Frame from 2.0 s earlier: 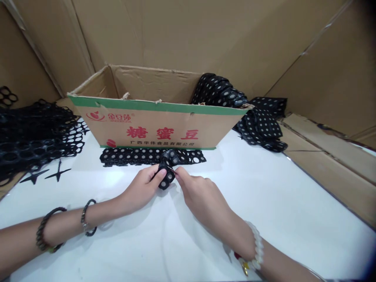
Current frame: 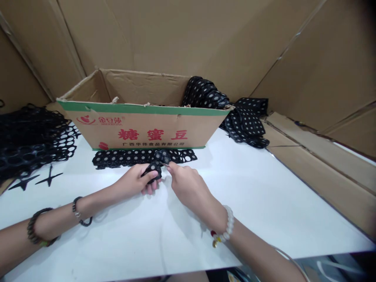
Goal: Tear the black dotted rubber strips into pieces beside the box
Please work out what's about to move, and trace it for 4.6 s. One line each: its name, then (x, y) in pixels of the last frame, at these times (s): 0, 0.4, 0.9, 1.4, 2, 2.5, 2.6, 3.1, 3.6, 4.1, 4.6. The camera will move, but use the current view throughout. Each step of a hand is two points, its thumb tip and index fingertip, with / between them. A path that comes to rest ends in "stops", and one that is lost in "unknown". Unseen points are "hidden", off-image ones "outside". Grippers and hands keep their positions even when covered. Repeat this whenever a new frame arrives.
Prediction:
black dotted rubber strip: (159, 163) (155, 162) (155, 162) (154, 164) (155, 155) (158, 156) (157, 157) (155, 157) (156, 155) (153, 157) (155, 159)
thin reddish metal hand tool: (166, 165) (160, 173) (163, 171) hidden hidden (164, 166) (162, 167) (162, 171) (160, 168) (164, 167) (159, 173)
left hand: (161, 173)/(159, 184) (157, 164)/(155, 175) (156, 168)/(154, 181) (153, 172)/(148, 184) (153, 165)/(152, 168) (154, 166)/(157, 177) (154, 166)/(156, 177) (152, 170)/(145, 184) (151, 170)/(146, 181) (152, 166)/(150, 179) (153, 173)/(148, 184)
right hand: (177, 167)/(173, 169) (166, 175)/(164, 184) (172, 179)/(167, 183) (165, 179)/(159, 176) (169, 164)/(170, 169) (167, 171)/(169, 174) (168, 172)/(168, 174) (169, 177)/(166, 178) (162, 172)/(160, 176) (167, 171)/(170, 182) (164, 178)/(165, 187)

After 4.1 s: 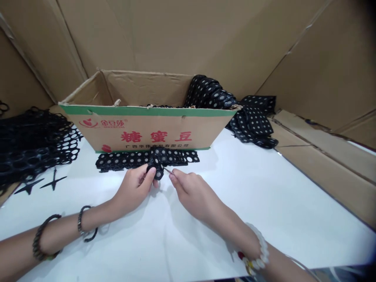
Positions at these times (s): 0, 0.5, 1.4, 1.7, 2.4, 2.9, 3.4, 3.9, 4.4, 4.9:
black dotted rubber strip: (156, 161) (159, 162) (160, 161) (168, 156) (164, 156) (165, 156) (164, 156) (167, 155) (166, 157) (164, 162)
thin reddish metal hand tool: (168, 171) (163, 177) (167, 180) (165, 181) (167, 175) (165, 175) (163, 182) (164, 176) (163, 176) (192, 173)
left hand: (156, 170)/(153, 184) (157, 178)/(152, 188) (161, 179)/(162, 186) (161, 181)/(163, 188) (157, 174)/(155, 185) (159, 179)/(154, 194) (160, 181)/(161, 186) (162, 178)/(160, 181) (159, 177)/(155, 189) (161, 183)/(157, 195)
right hand: (172, 175)/(175, 186) (168, 182)/(169, 191) (172, 183)/(173, 192) (177, 188)/(171, 191) (181, 183)/(174, 182) (176, 180)/(172, 183) (176, 191)/(170, 193) (173, 183)/(169, 187) (169, 180)/(168, 187) (176, 171)/(173, 157)

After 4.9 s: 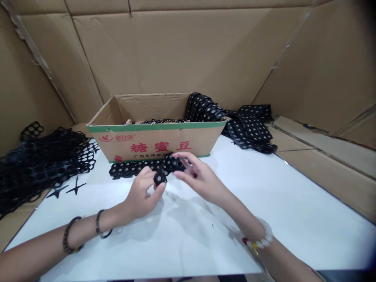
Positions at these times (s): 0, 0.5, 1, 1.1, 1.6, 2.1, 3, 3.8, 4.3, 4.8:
black dotted rubber strip: (166, 167) (200, 162) (182, 172) (181, 173) (178, 179) (172, 180) (165, 174) (165, 180) stops
thin reddish metal hand tool: (190, 174) (233, 163) (202, 175) (200, 176) (196, 181) (185, 178) (170, 173) (166, 177) hidden hidden
left hand: (165, 184)/(162, 195) (131, 157)/(161, 156) (146, 172)/(166, 168) (146, 174)/(166, 169) (150, 177)/(170, 174) (163, 183)/(158, 190) (163, 173)/(165, 179) (159, 174)/(154, 184) (160, 178)/(151, 191) (159, 184)/(156, 193)
right hand: (176, 173)/(174, 163) (211, 161)/(220, 173) (184, 174)/(193, 185) (182, 176)/(191, 185) (179, 181)/(186, 189) (172, 185)/(180, 190) (175, 179)/(173, 184) (174, 183)/(173, 184) (179, 189)/(171, 187) (179, 192)/(170, 189)

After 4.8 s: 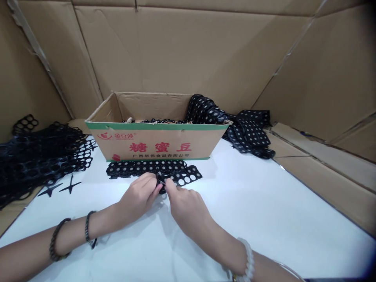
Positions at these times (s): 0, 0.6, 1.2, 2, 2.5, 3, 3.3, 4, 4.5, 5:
black dotted rubber strip: (166, 180) (165, 180) (165, 180) (165, 179) (164, 183) (163, 190) (163, 190) (164, 188) (146, 160) (139, 159)
thin reddish metal hand tool: hidden hidden (166, 180) hidden hidden (172, 171) (175, 171) (219, 184) stops
left hand: (159, 186)/(155, 195) (159, 190)/(158, 201) (158, 184)/(154, 196) (159, 181)/(152, 195) (163, 182)/(163, 195) (158, 173)/(153, 191) (156, 170)/(149, 186) (157, 170)/(159, 174) (113, 134)/(110, 144) (104, 150)/(100, 160)
right hand: (178, 195)/(169, 191) (171, 195)/(165, 196) (171, 186)/(168, 190) (177, 187)/(166, 169) (173, 188)/(159, 170) (173, 174)/(168, 163) (174, 173)/(165, 166) (166, 179)/(161, 172) (175, 175)/(174, 167) (168, 172)/(169, 154)

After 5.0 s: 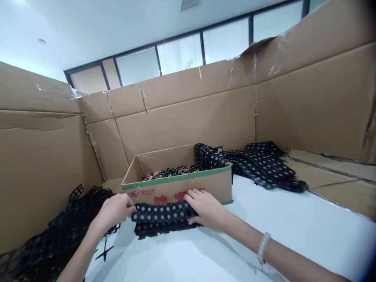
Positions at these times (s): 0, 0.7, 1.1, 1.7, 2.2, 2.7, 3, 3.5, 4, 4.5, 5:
black dotted rubber strip: (163, 213) (167, 220) (170, 221) (169, 222) (169, 223) (173, 223) (179, 225) (181, 226) (85, 261) outside outside
thin reddish metal hand tool: (249, 235) (249, 235) (249, 235) (249, 235) (249, 235) (249, 235) (242, 228) (232, 218) (226, 205) (210, 242) (207, 252)
left hand: (135, 208)/(132, 218) (128, 208)/(129, 211) (135, 226)/(140, 228) (137, 229)/(139, 227) (146, 218)/(140, 221) (153, 224)/(146, 219) (150, 222)/(145, 216) (152, 211)/(152, 212) (79, 187)/(102, 192) (200, 241)/(202, 258) (196, 246)/(197, 261)
right hand: (191, 225)/(187, 205) (189, 217)/(188, 205) (193, 211)/(191, 204) (190, 224)/(187, 213) (189, 227)/(187, 214) (190, 218)/(187, 214) (221, 214)/(228, 218) (235, 220)/(241, 229) (235, 210)/(235, 215) (217, 247)/(219, 257) (229, 258)/(220, 263)

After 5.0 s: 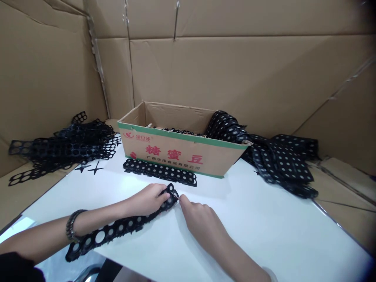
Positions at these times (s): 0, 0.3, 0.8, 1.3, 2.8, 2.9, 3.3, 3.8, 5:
black dotted rubber strip: (123, 226) (121, 231) (106, 240) (118, 229) (173, 172) (188, 164) (153, 188) (151, 185) (150, 185)
thin reddish metal hand tool: (178, 199) (174, 199) hidden hidden (208, 165) (215, 162) (202, 161) (127, 155) hidden
left hand: (170, 192)/(167, 201) (167, 193)/(163, 201) (153, 197)/(159, 200) (162, 186)/(159, 197) (183, 143)/(183, 156) (181, 118)/(191, 131) (112, 172)/(110, 180) (125, 171)/(125, 166) (135, 159)/(132, 157)
right hand: (195, 210)/(186, 209) (191, 215)/(180, 208) (179, 207)/(170, 202) (180, 203)/(175, 197) (206, 166)/(202, 165) (212, 164)/(207, 164) (197, 164)/(196, 164) (131, 159)/(131, 159) unknown

